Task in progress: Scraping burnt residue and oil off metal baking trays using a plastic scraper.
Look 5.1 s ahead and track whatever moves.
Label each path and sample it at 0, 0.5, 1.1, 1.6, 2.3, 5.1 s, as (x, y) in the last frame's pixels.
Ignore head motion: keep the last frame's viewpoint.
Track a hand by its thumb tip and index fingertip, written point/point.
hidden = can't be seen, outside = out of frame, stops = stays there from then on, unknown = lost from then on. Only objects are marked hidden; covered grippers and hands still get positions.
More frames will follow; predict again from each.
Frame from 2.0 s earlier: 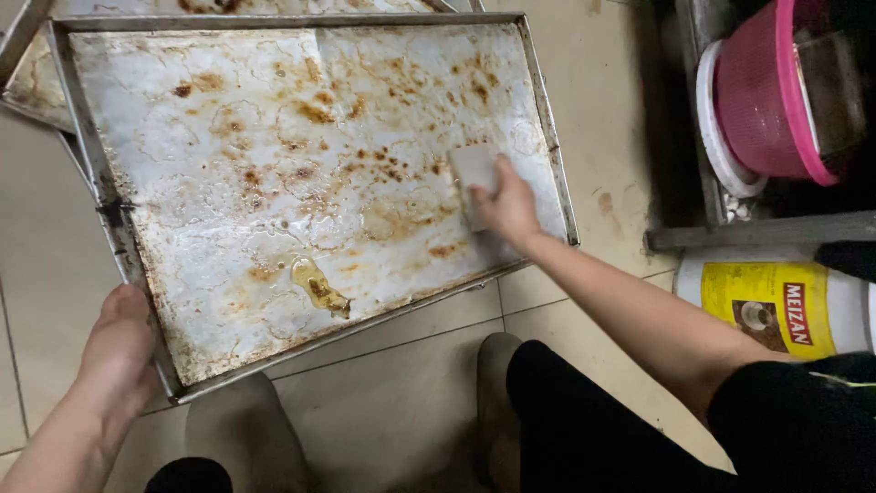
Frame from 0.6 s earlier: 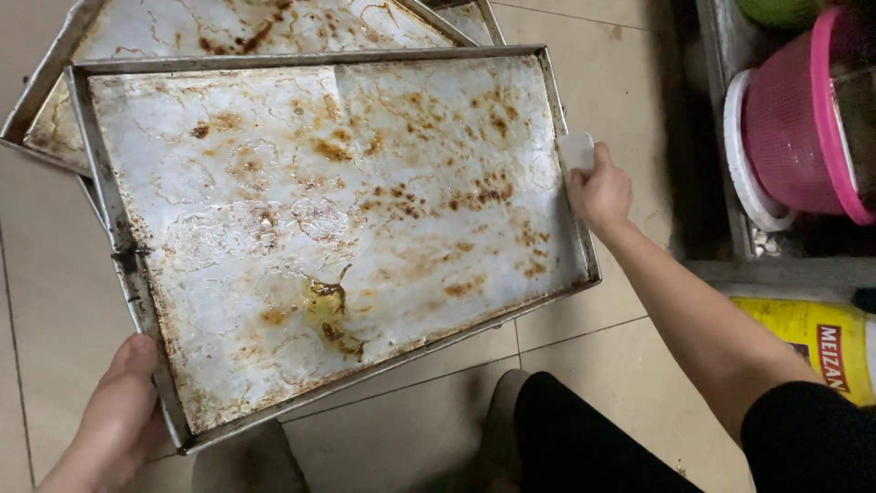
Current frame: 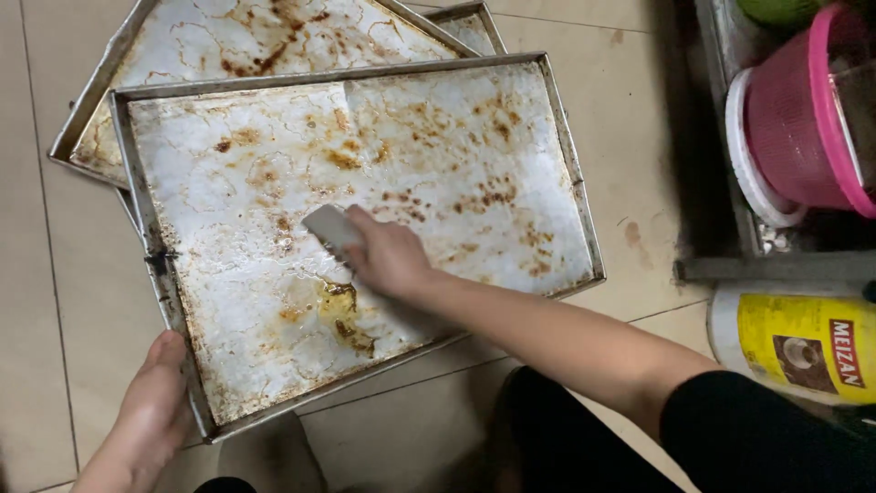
stained metal baking tray: (367, 230) (385, 227) (375, 234) (372, 238) (374, 234) (393, 229)
white plastic scraper: (334, 233) (543, 162) (588, 156) (578, 145) (547, 139) (475, 84)
left hand: (174, 337)/(198, 329) (185, 339)/(201, 332) (175, 350)/(188, 347) (172, 353)/(197, 345) (171, 346)/(198, 339) (198, 347)/(203, 343)
right hand: (357, 251)/(349, 220) (541, 167)/(559, 151) (587, 161)/(605, 151) (586, 157)/(594, 142) (549, 147)/(564, 126) (496, 111)/(477, 73)

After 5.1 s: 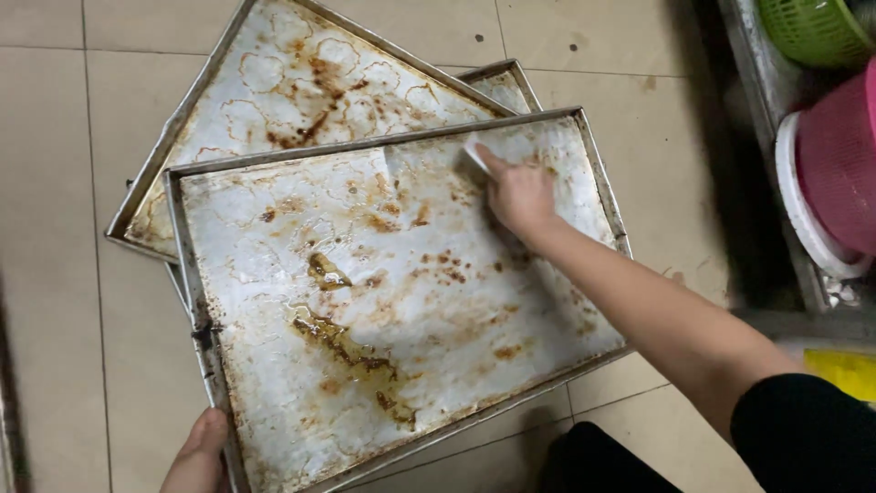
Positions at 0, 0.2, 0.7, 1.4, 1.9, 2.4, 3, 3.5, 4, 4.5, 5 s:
stained metal baking tray: (408, 293) (421, 296) (450, 298) (449, 279) (445, 275) (438, 271) (440, 274) (459, 275) (455, 276) (444, 285) (446, 280)
white plastic scraper: (478, 155) (362, 185) (282, 195) (316, 412) (281, 323) (299, 360) (295, 350) (297, 419) (341, 417) (412, 400) (270, 333)
left hand: (214, 424)/(221, 416) (222, 418)/(242, 406) (243, 398)/(267, 387) (244, 386)/(262, 366) (251, 380)/(274, 359) (253, 378)/(270, 357) (258, 379)/(274, 355) (271, 372)/(285, 351) (265, 378)/(279, 359) (258, 386)/(271, 365) (249, 385)/(264, 361)
right hand: (500, 178)/(479, 144) (373, 204)/(360, 174) (318, 204)/(273, 180) (339, 417)/(296, 399) (280, 330)/(269, 338) (292, 375)/(299, 382) (298, 345)/(286, 349) (283, 455)/(289, 457) (328, 451)/(341, 451) (403, 420)/(406, 425) (260, 364)/(271, 362)

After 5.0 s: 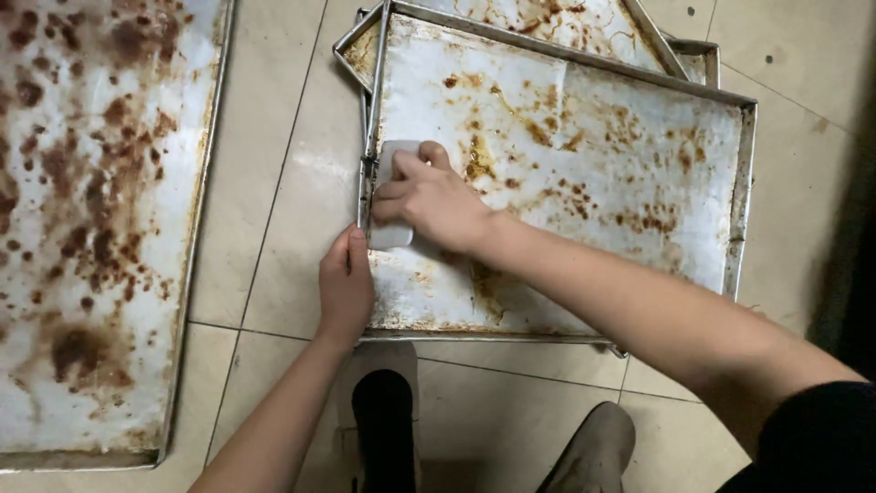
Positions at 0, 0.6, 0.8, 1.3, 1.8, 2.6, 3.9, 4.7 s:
stained metal baking tray: (556, 192) (551, 190) (559, 183) (549, 188) (554, 196) (544, 208) (551, 195) (546, 192)
white plastic scraper: (394, 192) (437, 200) (407, 165) (418, 207) (394, 220) (498, 115) (550, 59) (577, 134)
left hand: (357, 236)/(365, 224) (355, 237)/(363, 225) (357, 234)/(368, 224) (361, 229)/(370, 220) (360, 234)/(371, 224) (364, 262)/(372, 255) (368, 256)/(366, 240) (372, 254)/(368, 238)
right hand: (380, 216)/(387, 218) (420, 210)/(429, 225) (399, 160)/(401, 177) (419, 222)/(403, 224) (387, 234)/(383, 248) (517, 114)/(498, 109) (569, 70)/(551, 56) (584, 143)/(587, 118)

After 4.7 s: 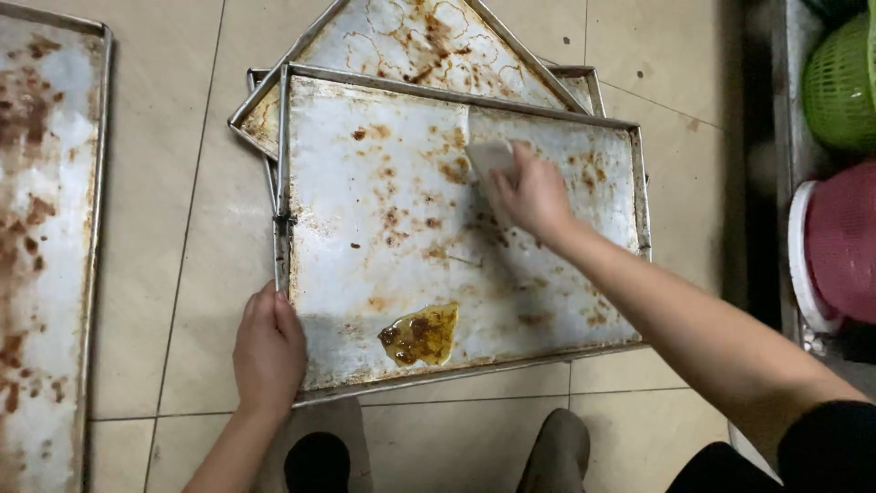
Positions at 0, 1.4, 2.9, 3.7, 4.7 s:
stained metal baking tray: (463, 230) (469, 241) (464, 235) (471, 235) (479, 241)
white plastic scraper: (493, 171) (482, 150) (453, 285) (472, 305) (379, 356)
left hand: (283, 303)/(282, 285) (285, 302)/(288, 281) (288, 288)/(291, 271) (292, 287)/(293, 268) (294, 280)/(304, 267)
right hand: (499, 180)/(501, 156) (493, 162)/(497, 142) (467, 287)/(451, 269) (496, 298)/(471, 286) (391, 373)/(376, 340)

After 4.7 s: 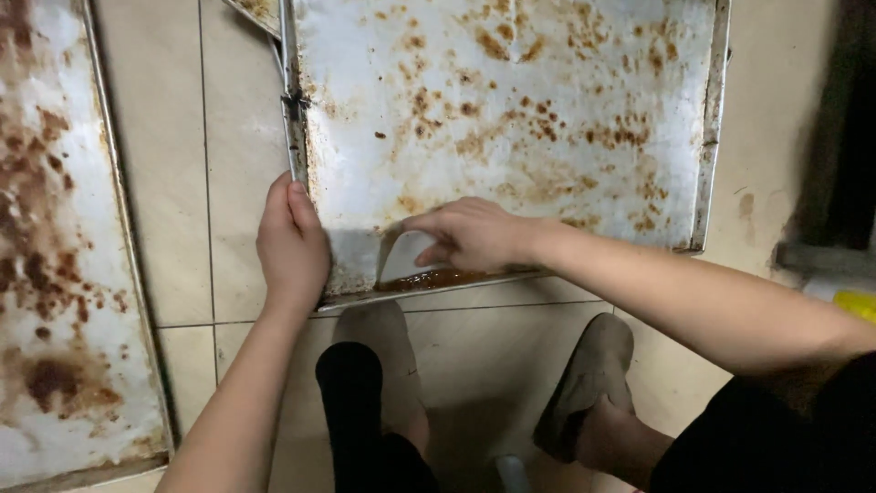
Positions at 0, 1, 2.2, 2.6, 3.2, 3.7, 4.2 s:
stained metal baking tray: (504, 115) (417, 123) (417, 123) (417, 123) (417, 123) (426, 81) (435, 78)
white plastic scraper: (407, 255) (748, 151) outside (771, 249) (647, 140) (585, 158) (373, 212)
left hand: (296, 187)/(305, 171) (343, 194)/(316, 163) unknown
right hand: (422, 270)/(401, 239) (761, 140)/(725, 108) outside (776, 278)/(776, 250) (666, 153)/(670, 134) (586, 167)/(600, 142) (393, 219)/(379, 194)

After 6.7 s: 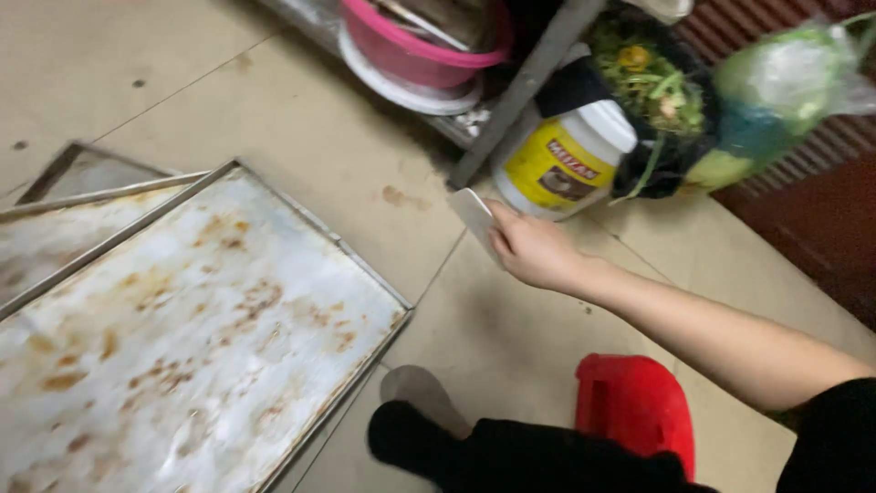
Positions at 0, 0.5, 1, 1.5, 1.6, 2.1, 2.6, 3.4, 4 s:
stained metal baking tray: (171, 377) (174, 398) (175, 413) (112, 406) (117, 391) (125, 392) (109, 405) (102, 399) (84, 406)
white plastic scraper: (476, 222) (293, 167) (324, 160) (239, 134) (227, 131) (187, 140) (100, 290) (4, 230) outside
right hand: (495, 235)/(484, 207) (308, 165)/(307, 148) (328, 162)/(330, 136) (244, 138)/(242, 117) (232, 134)/(230, 114) (193, 144)/(190, 103) (121, 290)/(111, 263) (18, 237)/outside outside

